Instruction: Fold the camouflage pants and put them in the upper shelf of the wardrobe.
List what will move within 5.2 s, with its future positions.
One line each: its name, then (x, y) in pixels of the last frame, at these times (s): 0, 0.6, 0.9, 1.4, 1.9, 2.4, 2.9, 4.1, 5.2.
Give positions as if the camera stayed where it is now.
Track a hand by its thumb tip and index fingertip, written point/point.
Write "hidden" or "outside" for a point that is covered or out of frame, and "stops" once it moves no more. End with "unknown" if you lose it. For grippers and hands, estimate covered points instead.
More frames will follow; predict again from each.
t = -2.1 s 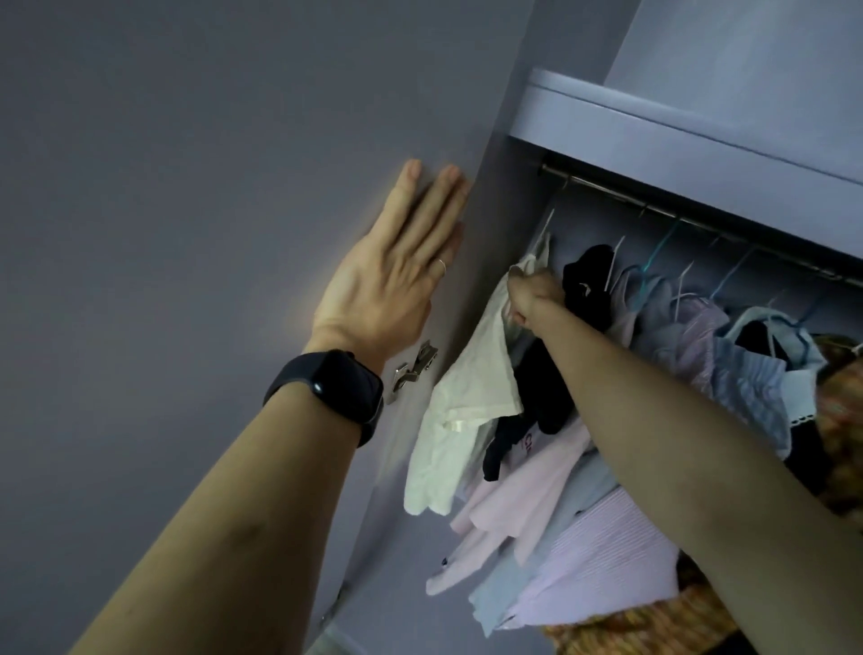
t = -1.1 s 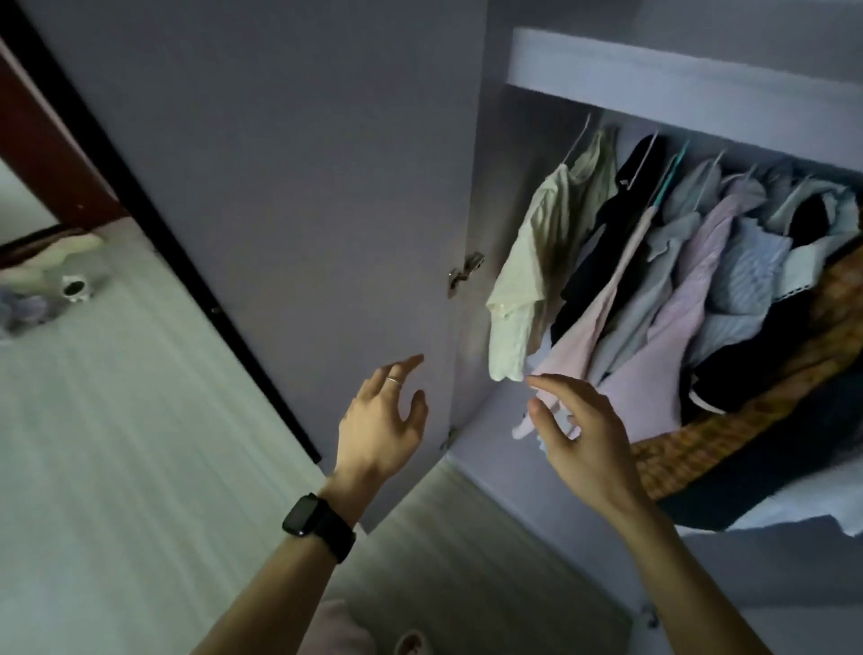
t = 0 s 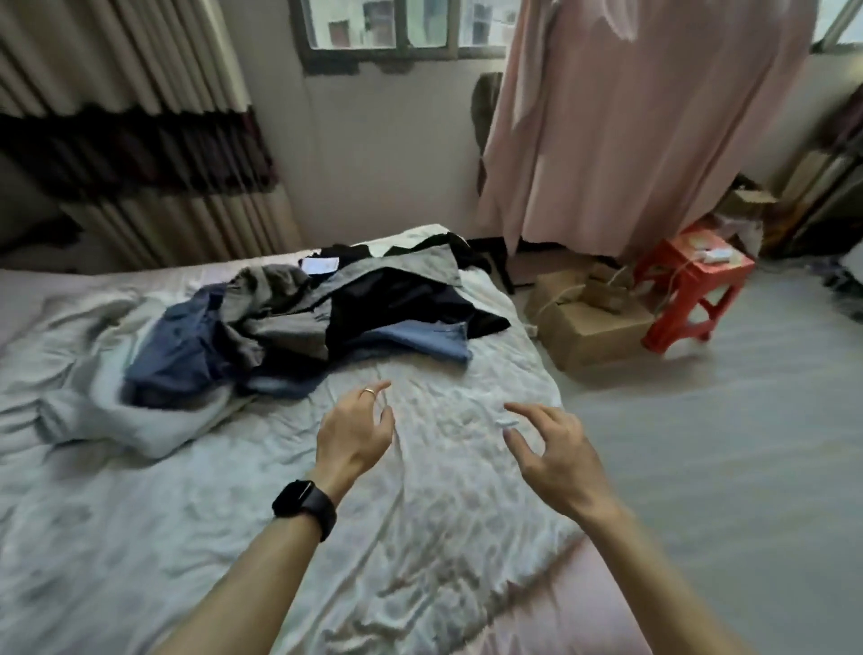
camouflage cargo pants: (290, 308) (290, 308) (290, 308) (276, 309) (276, 252) (280, 139) (386, 271) (605, 503) (619, 530)
left hand: (386, 407)/(386, 382) (289, 390)/(283, 373) (291, 378)/(285, 362) (294, 348)/(296, 342) (241, 189)/(242, 184) outside (283, 184)/(256, 150) (527, 459)/(512, 443) (592, 364)/(589, 343)
right hand: (505, 431)/(501, 406) (377, 372)/(373, 359) (364, 400)/(359, 380) (378, 431)/(376, 412) (356, 416)/(367, 397) (367, 143)/(368, 136) (474, 55)/(444, 18) (633, 344)/(616, 340) (630, 416)/(628, 416)

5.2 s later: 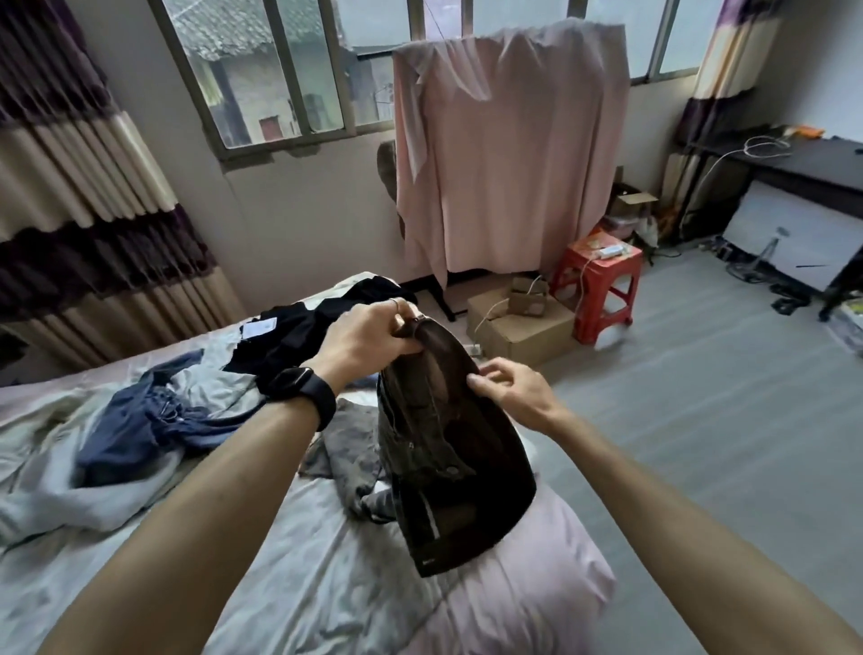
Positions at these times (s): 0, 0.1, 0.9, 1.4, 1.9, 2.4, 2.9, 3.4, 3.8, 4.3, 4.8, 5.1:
camouflage cargo pants: (431, 452) (418, 437) (283, 292) (227, 248) (263, 370) (293, 438) (295, 483) (274, 458) (290, 462) (327, 487) (349, 507) (349, 507)
left hand: (423, 347)/(414, 331) (408, 335)/(398, 315) outside outside outside outside (150, 447)/(142, 450) (209, 428)/(192, 405) (317, 564)/(323, 546) (387, 594)/(384, 594) outside outside
right hand: (468, 383)/(472, 385) (464, 428)/(472, 421) (353, 146)/(350, 114) outside (325, 34)/(333, 53) (327, 140)/(337, 151) (339, 363)/(347, 363) (311, 399)/(313, 370) (435, 520)/(442, 515) (477, 557)/(480, 562) outside outside

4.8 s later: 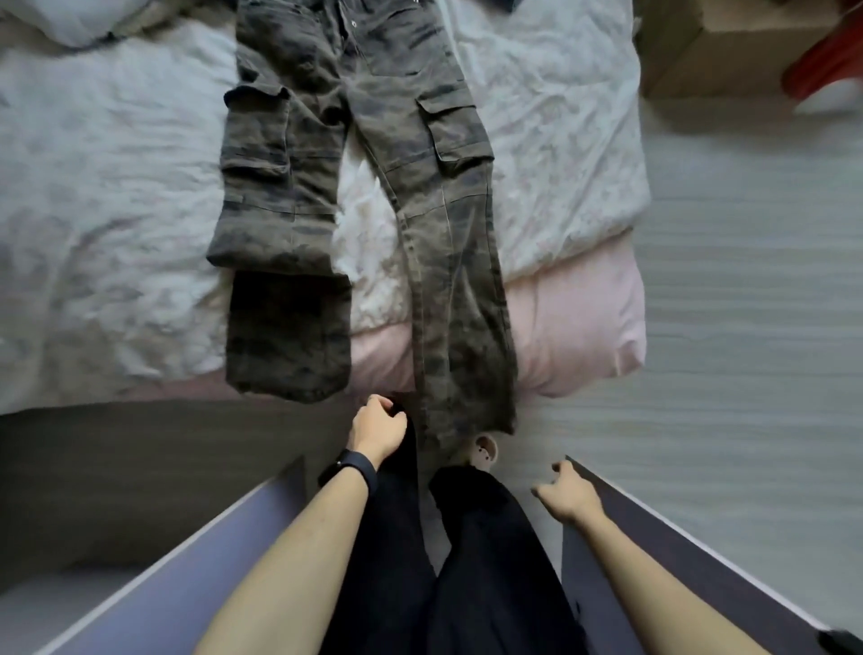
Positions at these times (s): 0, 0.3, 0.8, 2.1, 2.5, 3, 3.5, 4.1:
camouflage cargo pants: (384, 155) (384, 155) (296, 169) (375, 175) (378, 183) (373, 188) (323, 241) (279, 222)
left hand: (402, 414)/(392, 409) (316, 404)/(298, 393) (244, 388)/(237, 395) (403, 373)/(388, 370) (498, 299)/(459, 306) (479, 320)/(455, 313) (301, 367)/(300, 349) (254, 304)/(245, 288)
right hand: (536, 489)/(553, 469) (433, 419)/(448, 407) (343, 387)/(355, 400) (509, 367)/(512, 364) (466, 198)/(477, 209) (462, 184)/(471, 171) (304, 164)/(316, 119) (286, 274)/(296, 242)

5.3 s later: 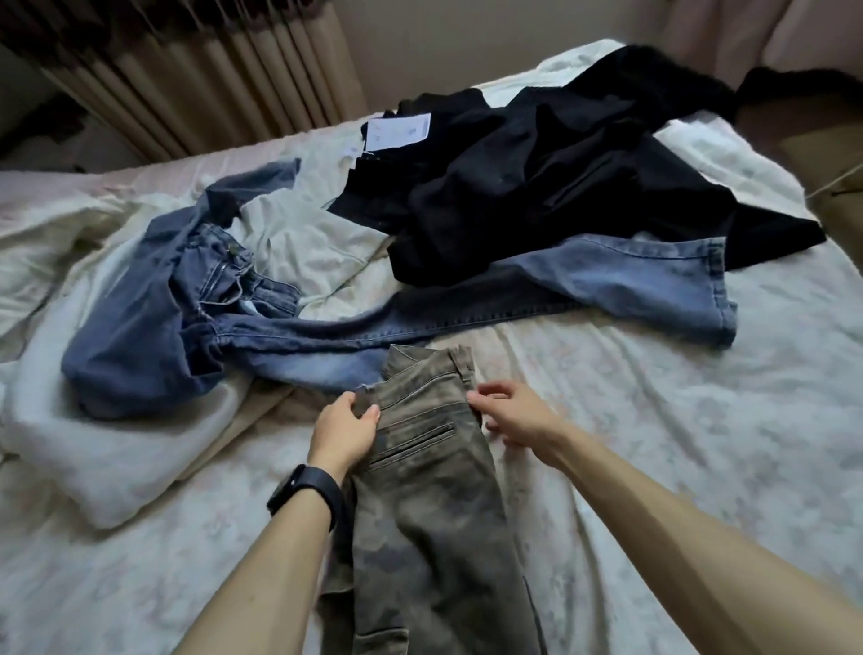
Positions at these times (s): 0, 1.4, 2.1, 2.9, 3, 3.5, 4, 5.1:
camouflage cargo pants: (438, 554) outside outside outside outside outside outside hidden
left hand: (377, 406)/(369, 410) (445, 579)/(436, 515) (367, 574)/(378, 518) (369, 575)/(336, 551) outside/(335, 619) outside outside unknown
right hand: (468, 395)/(471, 398) (518, 586)/(495, 631) (527, 541)/(529, 568) (523, 575)/(541, 582) outside outside outside unknown

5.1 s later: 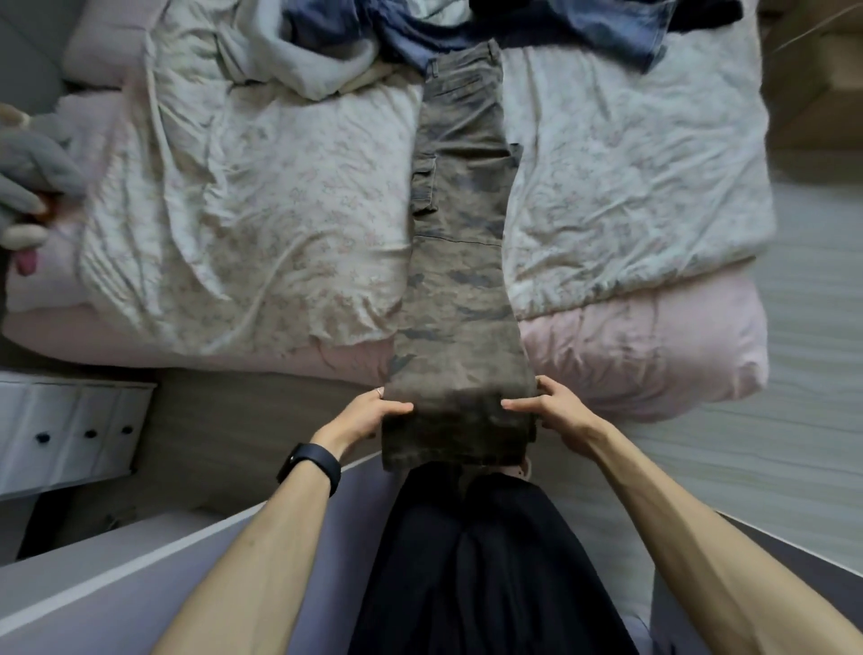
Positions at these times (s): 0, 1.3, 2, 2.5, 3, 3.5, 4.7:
camouflage cargo pants: (458, 257) (453, 217) (462, 185) (462, 187) (456, 156) (467, 138) (467, 139)
left hand: (413, 408)/(414, 402) (376, 307)/(394, 283) (424, 187)/(409, 187) (419, 168)/(413, 166) (412, 116)/(404, 115) (429, 49)/(422, 50) (429, 195)/(413, 211)
right hand: (501, 410)/(510, 392) (528, 328)/(514, 294) (499, 206)/(513, 213) (503, 191)/(511, 196) (500, 115)/(498, 114) (508, 50)/(512, 58) (486, 204)/(497, 220)

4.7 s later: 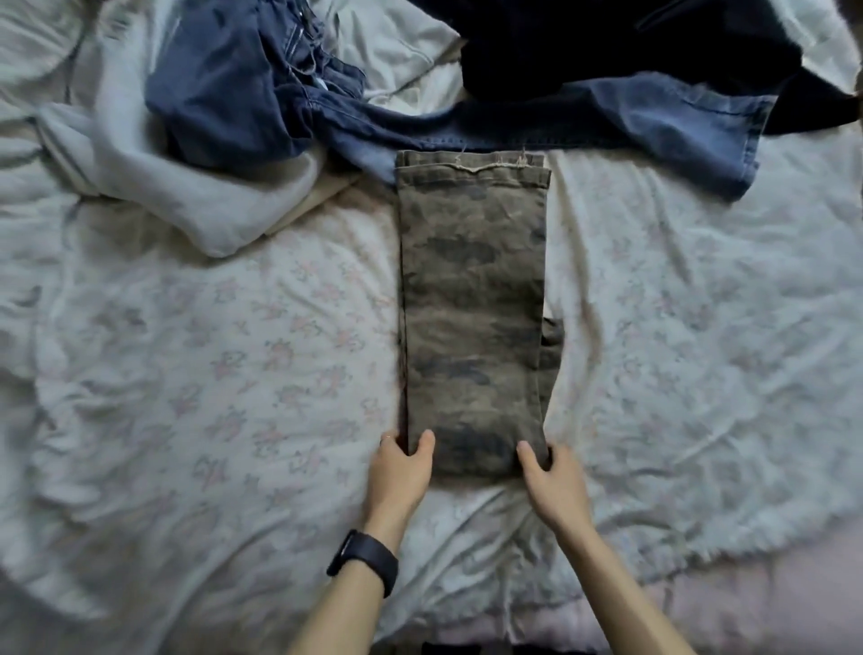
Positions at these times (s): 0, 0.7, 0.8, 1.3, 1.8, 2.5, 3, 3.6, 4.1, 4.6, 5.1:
camouflage cargo pants: (475, 317) (495, 403) (505, 446) (532, 543) (518, 490) (514, 484) (577, 646) (576, 584) (536, 482) (518, 478) (532, 485)
left hand: (427, 429)/(397, 429) (447, 512)/(414, 504) (464, 569)/(430, 559) (524, 651)/(485, 594) (485, 581)/(461, 526) (502, 643)/(508, 588) outside (485, 518)/(468, 499) (458, 401)/(436, 394) (502, 462)/(488, 413) (515, 428)/(486, 391)
right hand: (519, 442)/(530, 447) (571, 512)/(585, 531) (589, 565)/(603, 586) (592, 630)/(617, 577) (572, 568)/(596, 516) outside/(579, 600) outside (624, 497)/(628, 480) (562, 383)/(573, 380) (534, 469)/(540, 417) (595, 520)/(645, 492)

